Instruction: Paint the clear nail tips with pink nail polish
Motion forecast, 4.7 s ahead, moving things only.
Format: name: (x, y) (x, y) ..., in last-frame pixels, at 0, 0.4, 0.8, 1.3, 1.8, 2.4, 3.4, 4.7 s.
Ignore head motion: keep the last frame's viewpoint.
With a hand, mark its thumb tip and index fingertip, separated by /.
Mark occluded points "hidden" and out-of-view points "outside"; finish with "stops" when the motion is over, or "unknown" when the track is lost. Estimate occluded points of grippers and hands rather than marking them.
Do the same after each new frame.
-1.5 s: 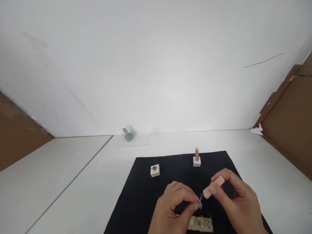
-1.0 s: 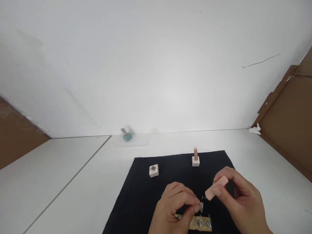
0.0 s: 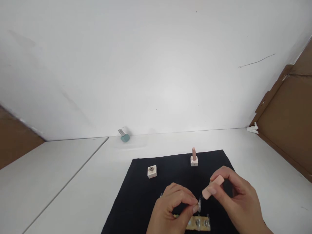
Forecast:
pink nail polish brush cap: (213, 187) (212, 191) (211, 187) (212, 177) (213, 186) (214, 181) (212, 182) (213, 189)
clear nail tip: (200, 203) (197, 198) (197, 197) (197, 200) (199, 204) (198, 203) (199, 201) (197, 197)
right hand: (206, 177)/(212, 187) (206, 180)/(210, 185) (207, 177)/(210, 181) (207, 174)/(212, 186) (205, 177)/(212, 188) (206, 174)/(213, 186) (206, 178)/(212, 190) (207, 178)/(213, 186)

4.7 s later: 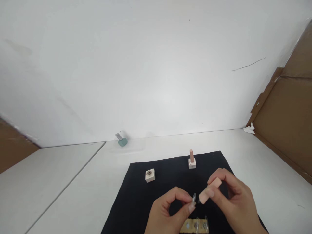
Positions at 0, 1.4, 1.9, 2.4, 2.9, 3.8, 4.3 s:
pink nail polish brush cap: (210, 190) (211, 178) (206, 187) (210, 179) (209, 178) (211, 183) (209, 175)
clear nail tip: (194, 199) (198, 207) (196, 202) (197, 207) (197, 207) (193, 200) (193, 198)
left hand: (193, 202)/(191, 209) (194, 208)/(195, 215) (192, 204)/(193, 212) (190, 206)/(195, 215) (191, 208)/(195, 216) (198, 205)/(191, 209) (196, 202)/(190, 208)
right hand: (203, 180)/(210, 187) (206, 169)/(211, 182) (202, 179)/(208, 188) (204, 174)/(211, 187) (204, 171)/(211, 183) (207, 174)/(211, 183) (205, 168)/(210, 180)

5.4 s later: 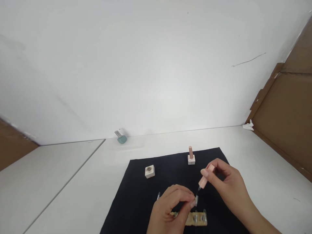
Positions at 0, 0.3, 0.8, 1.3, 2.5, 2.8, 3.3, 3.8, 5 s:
pink nail polish brush cap: (206, 176) (206, 183) (206, 182) (209, 172) (214, 167) (212, 168) (209, 168) (208, 168) (203, 202)
open square nail polish bottle: (150, 171) (150, 171) (150, 171) (150, 171) (150, 171) (150, 171) (150, 171) (150, 171) (178, 183)
clear nail tip: (196, 201) (196, 197) (197, 198) (199, 199) (195, 195) (192, 198) (191, 198) stops
left hand: (189, 199)/(194, 207) (189, 197)/(193, 206) (190, 199)/(194, 207) (188, 199)/(196, 208) (186, 196)/(194, 202) (185, 197)/(193, 203) (183, 201)/(190, 202) (151, 182)/(153, 178) (173, 189)/(181, 175)
right hand: (202, 167)/(210, 180) (201, 171)/(209, 183) (200, 174)/(209, 186) (204, 165)/(210, 177) (213, 160)/(213, 169) (210, 160)/(210, 170) (207, 160)/(210, 170) (208, 160)/(210, 170) (208, 206)/(198, 196)

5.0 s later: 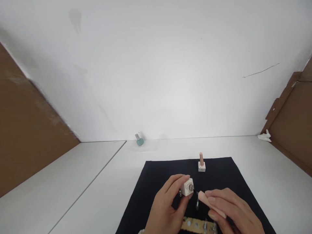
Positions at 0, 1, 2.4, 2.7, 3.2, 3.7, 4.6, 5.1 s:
pink nail polish brush cap: (211, 204) (204, 190) (206, 190) (204, 190) (208, 183) (211, 176) (218, 172) (217, 175)
open square nail polish bottle: (188, 187) (188, 189) (189, 191) (188, 190) (184, 183) (163, 169) (161, 172) (161, 172)
left hand: (184, 191)/(191, 178) (189, 189)/(188, 184) (190, 198)/(189, 189) (189, 195)/(189, 189) (183, 189)/(182, 182) (165, 170)/(162, 167) (190, 220)/(193, 224) (196, 208)/(199, 211)
right hand: (216, 209)/(207, 198) (206, 190)/(203, 188) (207, 188)/(205, 190) (206, 192)/(205, 189) (210, 182)/(208, 182) (215, 171)/(210, 176) (220, 166)/(217, 172) (219, 168)/(215, 176)

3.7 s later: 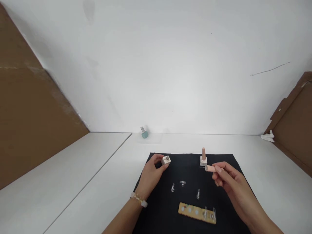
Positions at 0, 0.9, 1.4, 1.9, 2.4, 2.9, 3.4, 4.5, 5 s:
pink nail polish brush cap: (213, 169) (220, 165) (218, 168) (220, 172) (210, 187) (216, 176) (215, 183) (215, 182) (211, 189)
left hand: (168, 161)/(165, 159) (190, 208)/(193, 211) (196, 198)/(199, 201) (198, 192)/(199, 197) (191, 196)/(199, 202) (193, 200)/(200, 206) (193, 199)/(200, 207) (201, 204)/(199, 204) (195, 200)/(199, 206)
right hand: (216, 164)/(212, 170) (221, 160)/(218, 166) (221, 162)/(216, 169) (218, 165)/(217, 171) (210, 184)/(209, 191) (214, 174)/(213, 183) (211, 178)/(211, 187) (211, 177)/(212, 187) (207, 183)/(208, 193)

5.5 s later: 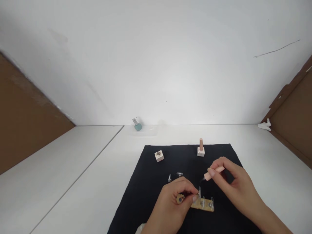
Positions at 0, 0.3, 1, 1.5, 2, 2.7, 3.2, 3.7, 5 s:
pink nail polish brush cap: (214, 173) (210, 180) (224, 161) (225, 163) (223, 163) (222, 164) (228, 158) stops
clear nail tip: (200, 192) (200, 193) (200, 182) (203, 184) (203, 184) (198, 201) stops
left hand: (193, 195)/(198, 200) (194, 195)/(199, 201) (199, 183)/(201, 186) (200, 187)/(201, 190) (199, 185)/(202, 190) (193, 200)/(198, 207) unknown
right hand: (209, 171)/(210, 180) (206, 175)/(208, 185) (221, 157)/(222, 162) (222, 158)/(222, 164) (221, 158)/(221, 164) (219, 160)/(219, 166) (228, 153)/(226, 160) stops

